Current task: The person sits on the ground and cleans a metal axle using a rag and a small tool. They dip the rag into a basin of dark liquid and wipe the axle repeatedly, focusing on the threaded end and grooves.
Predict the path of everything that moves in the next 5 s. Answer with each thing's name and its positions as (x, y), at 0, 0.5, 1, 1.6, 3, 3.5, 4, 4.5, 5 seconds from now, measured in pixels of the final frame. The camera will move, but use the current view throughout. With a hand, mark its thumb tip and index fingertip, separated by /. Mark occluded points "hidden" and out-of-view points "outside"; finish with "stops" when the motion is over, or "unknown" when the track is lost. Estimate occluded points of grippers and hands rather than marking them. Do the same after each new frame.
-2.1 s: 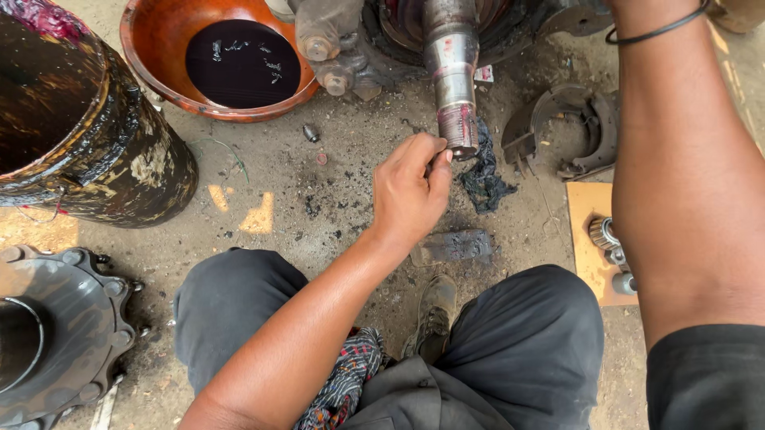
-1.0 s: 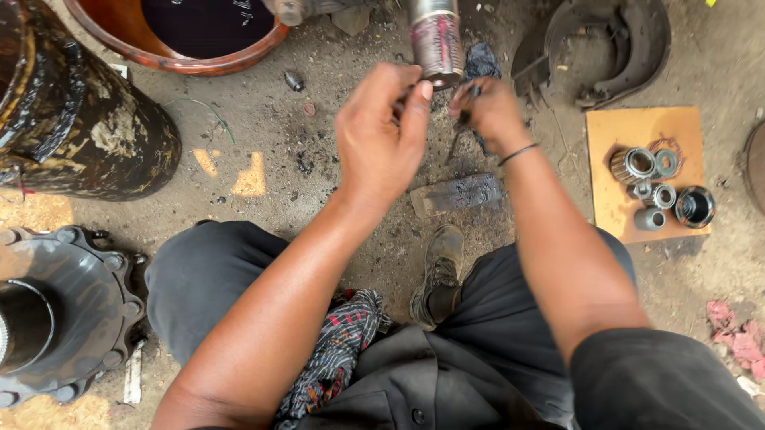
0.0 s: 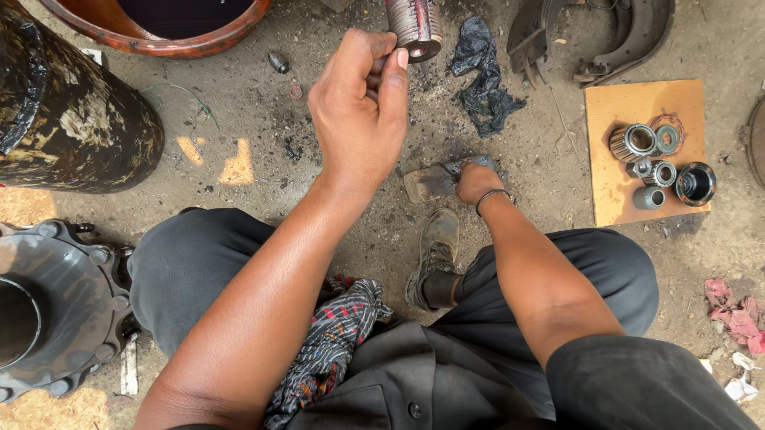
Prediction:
black-handled screwdriver: (452, 170) (445, 163) (449, 174) (454, 164) hidden (545, 10) outside outside outside
left hand: (398, 54)/(391, 46) (395, 54)/(386, 45) (399, 57)/(393, 49) (399, 54)/(393, 45) (407, 55)/(397, 45) (421, 72)/(399, 55) (420, 92)/(387, 68) (462, 85)/(409, 27) outside
right hand: (466, 185)/(466, 174) (461, 168)/(459, 179) (467, 178)/(464, 186) (463, 169)/(475, 163) (460, 172)/(463, 182) (537, 28)/(535, 56) outside/(568, 12) outside outside

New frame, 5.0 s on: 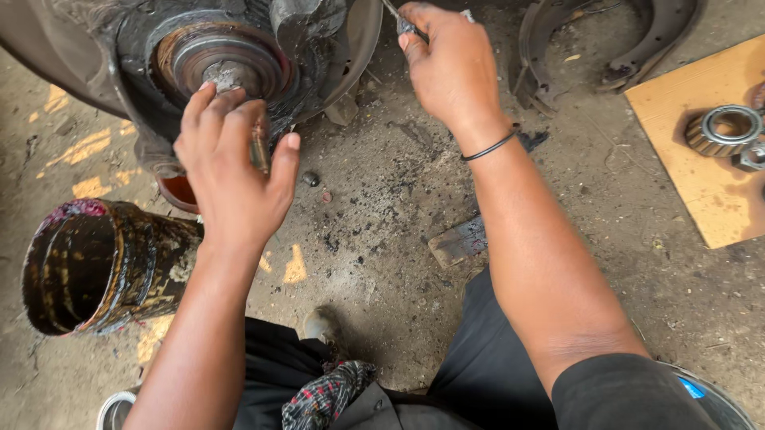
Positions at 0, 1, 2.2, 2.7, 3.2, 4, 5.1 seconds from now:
black-handled screwdriver: (398, 18) hidden (387, 73) (404, 35) (395, 34) (377, 99) (362, 89)
left hand: (289, 137)/(256, 108) (274, 143)/(249, 122) (264, 144)/(239, 120) (269, 138)/(241, 117) (262, 141)/(240, 121) (261, 136)/(241, 114) (264, 140)/(250, 119)
right hand: (402, 31)/(403, 1) outside (396, 51)/(395, 49) (404, 32)/(403, 30) (397, 48)/(405, 48) (372, 109)/(377, 109) (342, 88)/(352, 97)

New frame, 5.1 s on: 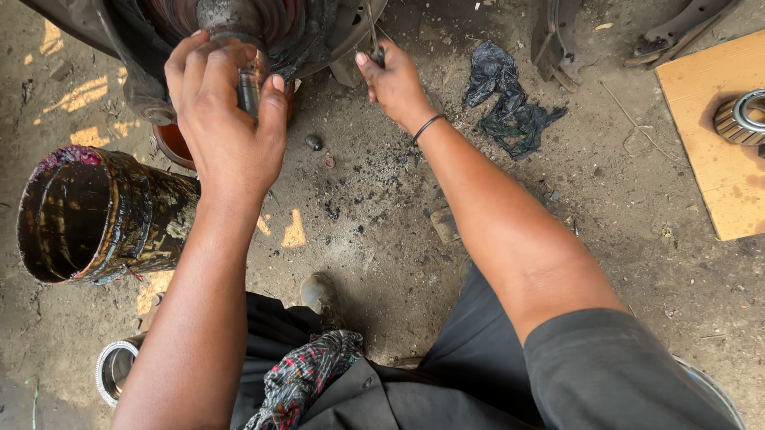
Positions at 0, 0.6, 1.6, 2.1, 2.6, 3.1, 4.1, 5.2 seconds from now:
black-handled screwdriver: (375, 45) (385, 32) (416, 6) outside (406, 40) outside (380, 47) (461, 167)
left hand: (265, 91)/(249, 65) (267, 89)/(248, 68) (267, 92)/(239, 63) (262, 94)/(229, 58) (262, 96)/(228, 60) (264, 96)/(233, 62) (217, 96)/(205, 72) (269, 150)/(257, 136)
right hand: (354, 43)/(364, 54) (360, 31)/(367, 46) (407, 29)/(429, 25) (405, 21)/(427, 11) (404, 36)/(425, 19) outside (379, 73)/(393, 79) (468, 167)/(465, 155)

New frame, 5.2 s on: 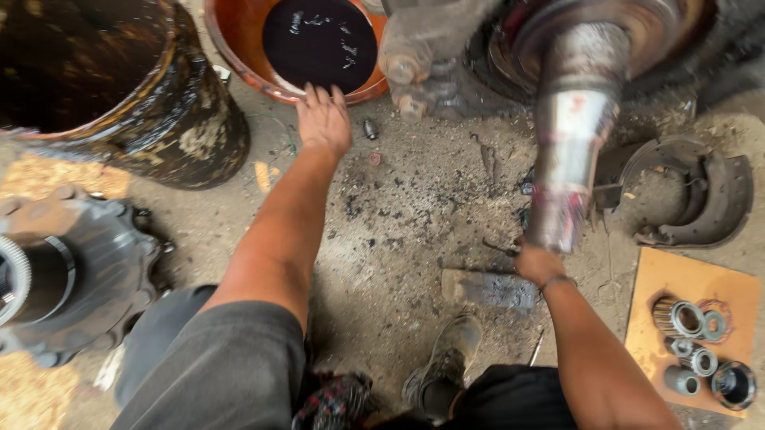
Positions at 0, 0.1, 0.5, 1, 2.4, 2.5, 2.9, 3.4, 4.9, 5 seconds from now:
orange plastic basin: (305, 30) (305, 34) (309, 57) (342, 107) (439, 225) (438, 222) (441, 232) (415, 235) (437, 230) (437, 230)
left hand: (338, 114)/(332, 86) (333, 110)/(328, 78) (343, 132)/(336, 125) (374, 188)/(370, 174) (437, 323)/(440, 312) (437, 321)/(440, 310) (438, 311)/(422, 300) (393, 280)/(385, 257) (420, 236)/(427, 236) (426, 239)/(432, 238)
right hand: (515, 256)/(513, 241) (524, 264)/(522, 249) (530, 254)/(534, 238) (526, 268)/(526, 260) (542, 276)/(543, 274) (516, 255)/(519, 254) (415, 240)/(417, 242) (479, 208)/(483, 214) (403, 269)/(404, 257) (407, 273)/(408, 267)

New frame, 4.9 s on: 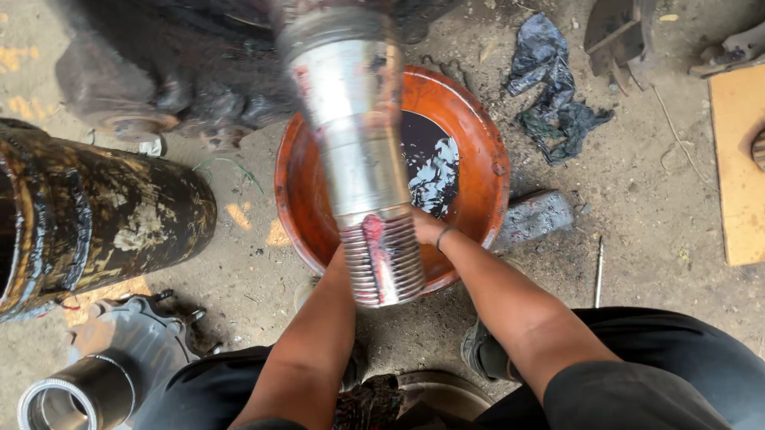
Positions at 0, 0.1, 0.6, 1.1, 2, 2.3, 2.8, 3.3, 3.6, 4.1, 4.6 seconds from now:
dark soaked cleaning rag: hidden hidden (413, 189) (398, 197) (439, 158) (409, 197) (407, 178) (422, 157) (439, 148) (406, 196) (417, 172)
left hand: (383, 186)/(394, 180) (391, 185)/(400, 180) (373, 219)/(384, 214) (365, 213)/(374, 207) (384, 228)/(393, 218) (371, 218)/(380, 208) (377, 218)/(382, 208) (406, 219)/(403, 203) (371, 220)/(390, 213) (371, 192)/(388, 205) (355, 198)/(390, 192)
right hand: (400, 215)/(397, 202) (408, 217)/(409, 209) (418, 204)/(414, 194) (400, 199)/(393, 194) (442, 152)/(449, 149) (420, 196)/(420, 196) (405, 191)/(406, 178) (428, 165)/(444, 152) (429, 167)/(437, 156) (411, 203)/(406, 194) (421, 173)/(425, 166)

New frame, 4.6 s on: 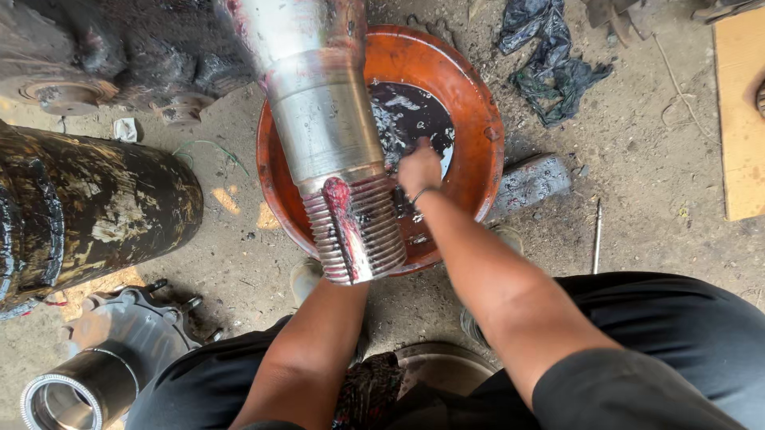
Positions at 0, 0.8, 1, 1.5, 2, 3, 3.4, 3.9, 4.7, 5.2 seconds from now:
dark soaked cleaning rag: (406, 153) (397, 187) (404, 170) (423, 126) (418, 155) (420, 154) (383, 171) (426, 172) (399, 185) (379, 179)
left hand: (341, 188)/(377, 177) (349, 184)/(368, 185) (356, 191)/(367, 193) (393, 197)/(383, 187) (355, 178)/(366, 177) (406, 184)/(401, 175) (369, 157)/(365, 150) (383, 161)/(363, 133) (413, 191)/(402, 180) (395, 187)/(371, 179)
right hand: (411, 154)/(415, 146) (396, 194)/(392, 184) (377, 168)/(376, 172) (424, 107)/(428, 117) (418, 180)/(414, 170) (429, 133)/(437, 135) (380, 168)/(393, 168) (440, 144)/(455, 148) outside (757, 222)/(760, 217)

